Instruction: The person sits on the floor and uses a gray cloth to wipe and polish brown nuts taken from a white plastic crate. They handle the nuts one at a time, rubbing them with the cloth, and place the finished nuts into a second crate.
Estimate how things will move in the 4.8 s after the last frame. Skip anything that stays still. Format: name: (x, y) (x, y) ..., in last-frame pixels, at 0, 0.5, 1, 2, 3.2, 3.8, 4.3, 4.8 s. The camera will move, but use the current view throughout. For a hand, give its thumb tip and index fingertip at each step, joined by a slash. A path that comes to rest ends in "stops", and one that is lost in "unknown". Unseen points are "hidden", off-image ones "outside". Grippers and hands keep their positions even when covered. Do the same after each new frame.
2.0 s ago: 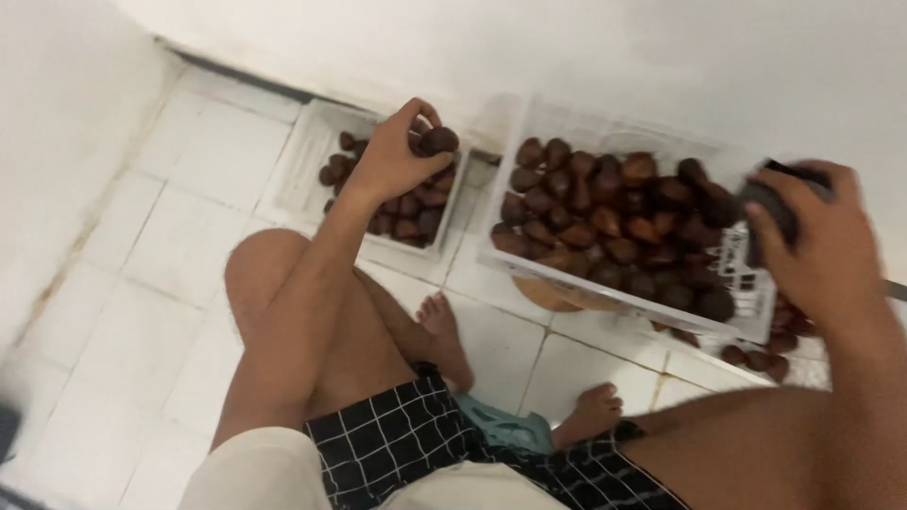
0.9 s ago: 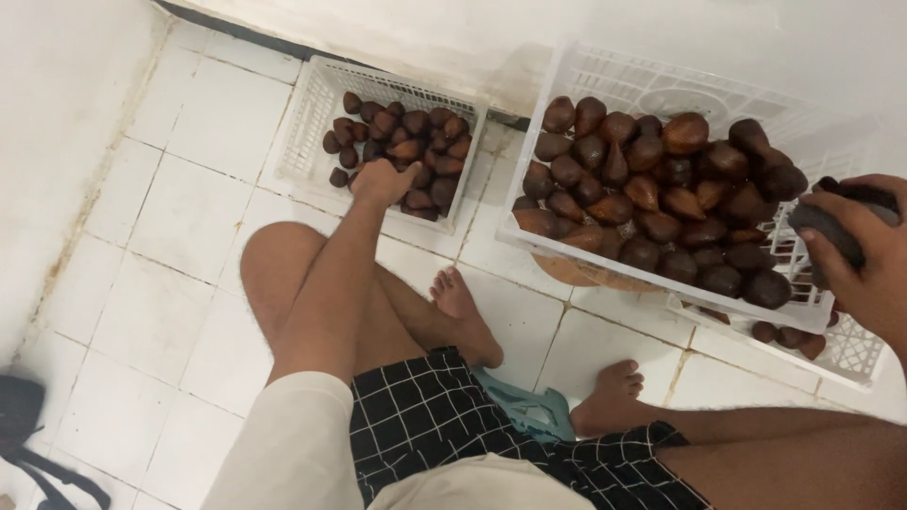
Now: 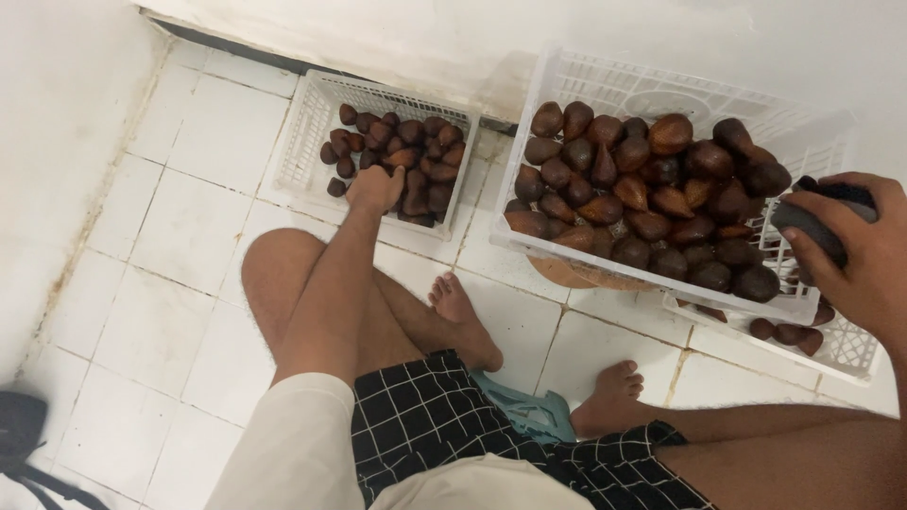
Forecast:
gray cloth: (813, 227) (802, 209) (768, 160) (818, 153) (847, 166) (890, 182) (902, 190) outside
brown teardrop-shaped nut: hidden hidden hidden hidden hidden (730, 240) (746, 237) (831, 159)
left hand: (401, 166)/(385, 186) (435, 98)/(411, 122) (573, 84)/(546, 95) (641, 195)/(664, 185) (713, 254)/(734, 238) (722, 243)/(739, 231) (735, 254)/(757, 226) (837, 190)/(850, 138)
right hand: (793, 231)/(790, 196) (783, 225)/(783, 176) (751, 178)/(749, 136) (795, 168)/(798, 126) (822, 180)/(826, 140) (860, 192)/(867, 151) (870, 202)/(881, 161) outside

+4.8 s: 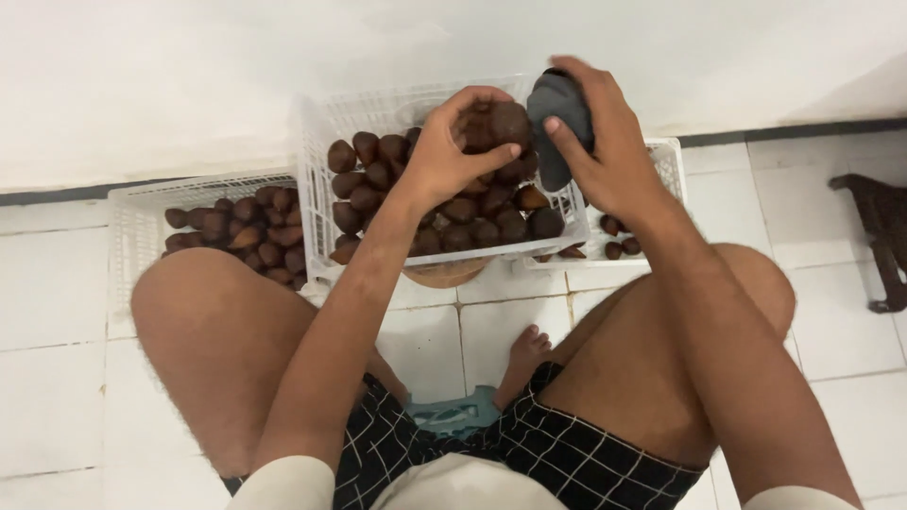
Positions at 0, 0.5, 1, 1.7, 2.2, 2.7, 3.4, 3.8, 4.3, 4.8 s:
gray cloth: (557, 125) (520, 114) (470, 143) (464, 133) (476, 104) (504, 100) (497, 117) (518, 102) (500, 125) (503, 131)
brown teardrop-shaped nut: (506, 125) (479, 128) (434, 129) (428, 111) (412, 102) (447, 115) (445, 118) (443, 116) (448, 134) (448, 98)
left hand: (520, 145)/(510, 105) (495, 152)/(495, 107) (447, 154)/(444, 102) (458, 141)/(428, 94) (425, 117)/(399, 101) (459, 136)/(450, 97) (462, 122)/(463, 90) (418, 94)/(467, 110) (423, 97)/(443, 111) (474, 114)/(456, 89)
right hand: (552, 117)/(553, 63) (519, 85)/(506, 62) (461, 141)/(449, 89) (470, 125)/(458, 78) (483, 89)/(476, 43) (475, 101)/(496, 43) (483, 110)/(474, 64) (516, 78)/(510, 45) (459, 148)/(473, 62) (478, 99)/(476, 74)

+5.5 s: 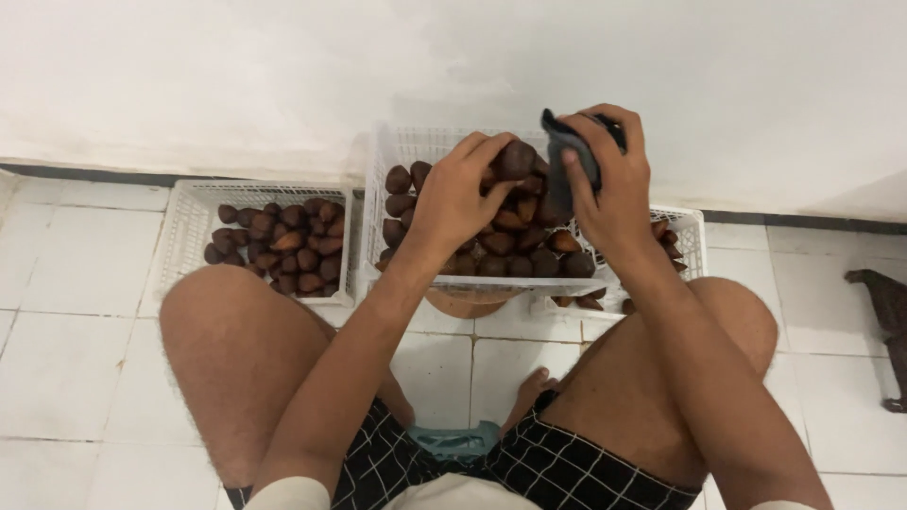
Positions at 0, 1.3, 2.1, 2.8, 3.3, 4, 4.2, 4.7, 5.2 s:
gray cloth: (571, 156) (516, 143) (472, 128) (539, 153) (505, 154) (565, 150) (518, 153) (547, 150) (541, 139)
brown teardrop-shaped nut: (514, 159) (546, 142) (538, 137) (536, 151) (534, 161) (565, 150) (576, 147) (569, 151) (563, 155)
left hand: (510, 182)/(515, 136) (543, 171)/(537, 138) (493, 142)/(471, 112) (547, 159)/(531, 146) (506, 137)/(509, 144) (561, 146)/(569, 129) (521, 149)/(508, 145) (547, 147)/(542, 133) (524, 126)/(539, 112)
right hand: (572, 146)/(563, 111) (584, 145)/(552, 116) (552, 133)/(543, 130) (546, 150)/(534, 99) (530, 182)/(525, 120) (545, 171)/(548, 188) (586, 155)/(577, 94) (549, 159)/(543, 100) (552, 164)/(551, 119)

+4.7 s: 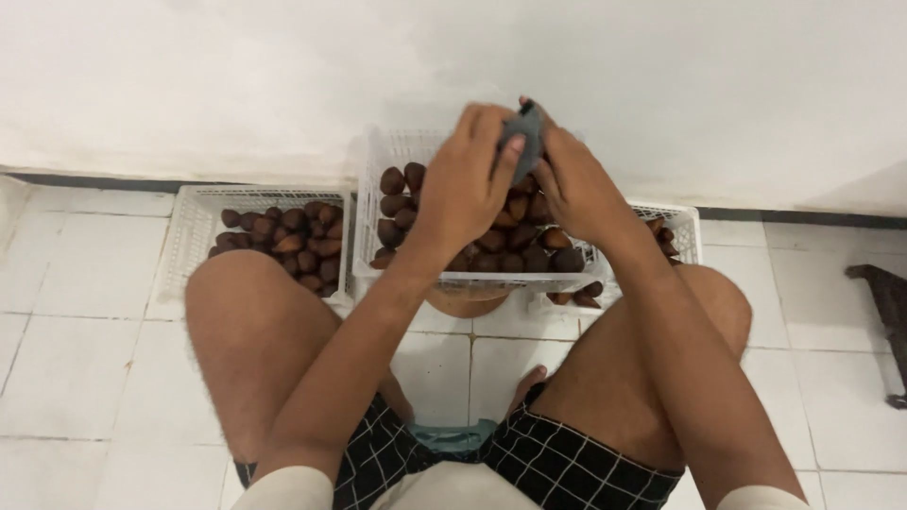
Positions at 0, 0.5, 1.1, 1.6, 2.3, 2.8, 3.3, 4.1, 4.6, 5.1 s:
gray cloth: (522, 139) (510, 126) (491, 118) (483, 147) (138, 273) (115, 287) (141, 259) (325, 143) (346, 142) (373, 142)
brown teardrop-shaped nut: (546, 140) (543, 145) (541, 142) (514, 144) (336, 330) hidden hidden hidden hidden hidden
left hand: (520, 135)/(517, 122) (490, 113)/(510, 101) (458, 102)/(482, 99) (445, 114)/(477, 118) (124, 255)/(134, 252) (108, 259)/(115, 281) (139, 221)/(146, 246) (354, 156)/(331, 125) (374, 159)/(351, 134) (399, 162)/(379, 133)
right hand: (527, 149)/(521, 91) (532, 154)/(531, 110) (532, 164)/(532, 125) (505, 169)/(545, 134) (329, 339)/(322, 322) (306, 265)/(305, 265) (284, 322)/(280, 326) (511, 176)/(509, 163) (501, 180)/(493, 159) (513, 192)/(505, 160)

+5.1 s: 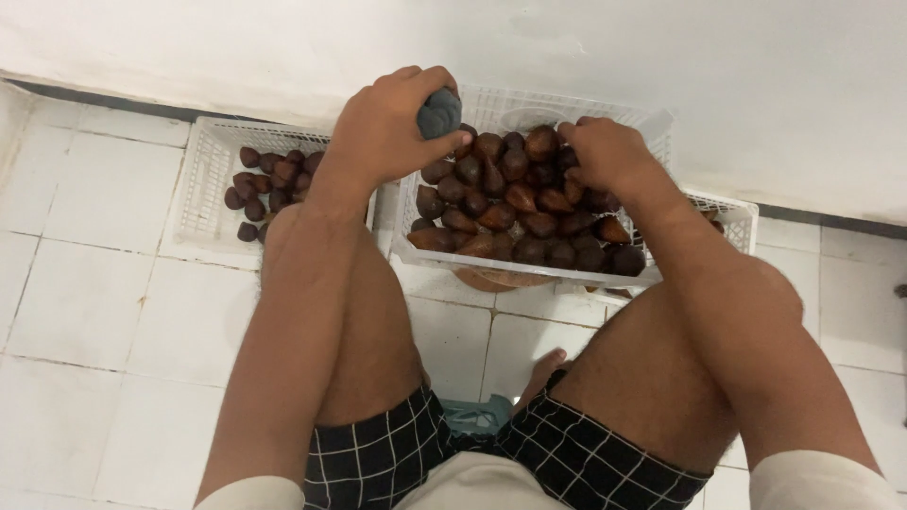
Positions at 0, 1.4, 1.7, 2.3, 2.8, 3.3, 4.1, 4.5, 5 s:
gray cloth: (439, 113) (409, 116) (493, 107) (496, 115) (557, 129) (547, 118) (578, 103) (497, 186) (558, 93)
brown teardrop-shaped nut: (626, 261) (626, 262) (580, 177) (558, 152) (597, 139) (612, 118) (619, 119) (590, 154) (597, 125)
left hand: (466, 140)/(447, 102) (441, 141)/(417, 111) (506, 121)/(505, 71) (509, 134)/(506, 122) (576, 134)/(568, 100) (551, 104)/(549, 79) (579, 95)/(577, 65) (521, 161)/(517, 144) (522, 71)/(560, 38)
right hand: (573, 178)/(570, 140) (603, 272)/(587, 242) (588, 199)/(576, 170) (553, 175)/(566, 128) (569, 167)/(579, 103) (594, 141)/(609, 91) (610, 138)/(613, 104) (607, 163)/(603, 153) (587, 140)/(612, 114)

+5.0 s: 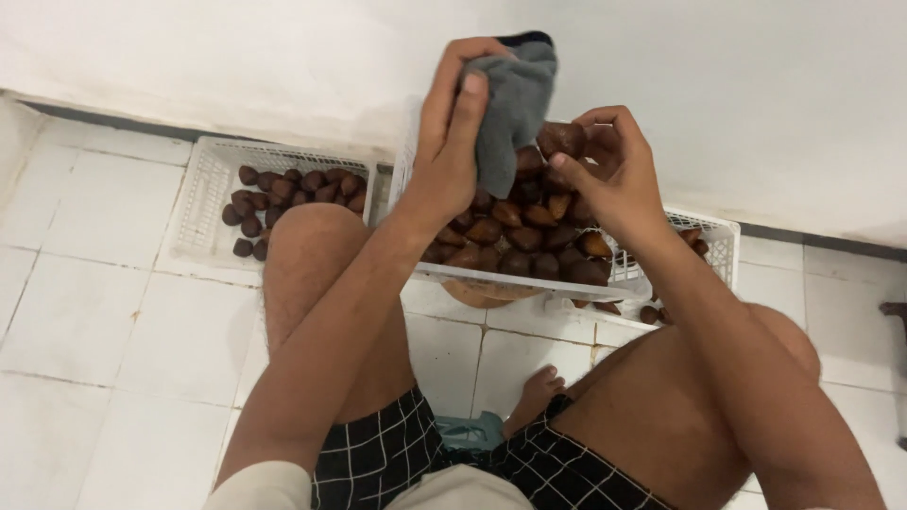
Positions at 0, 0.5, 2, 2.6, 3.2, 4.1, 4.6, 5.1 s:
gray cloth: (513, 108) (493, 84) (521, 136) (515, 128) (551, 146) (496, 183) (326, 99) (158, 181)
brown teardrop-shaped nut: (563, 142) (566, 143) (565, 146) (562, 146) (585, 165) (560, 169) (540, 178) (399, 207)
left hand: (477, 87)/(513, 60) (509, 103)/(499, 85) (509, 103)/(536, 93) (481, 76)/(524, 82) (543, 125)/(573, 103) (514, 164)/(506, 140) (285, 64)/(326, 46) (179, 203)/(163, 174)
right hand: (555, 156)/(577, 132) (584, 161)/(577, 136) (543, 166)/(561, 131) (543, 171)/(566, 132) (558, 189)/(564, 138) (537, 185)/(548, 145) (519, 192)/(520, 160) (393, 228)/(391, 192)

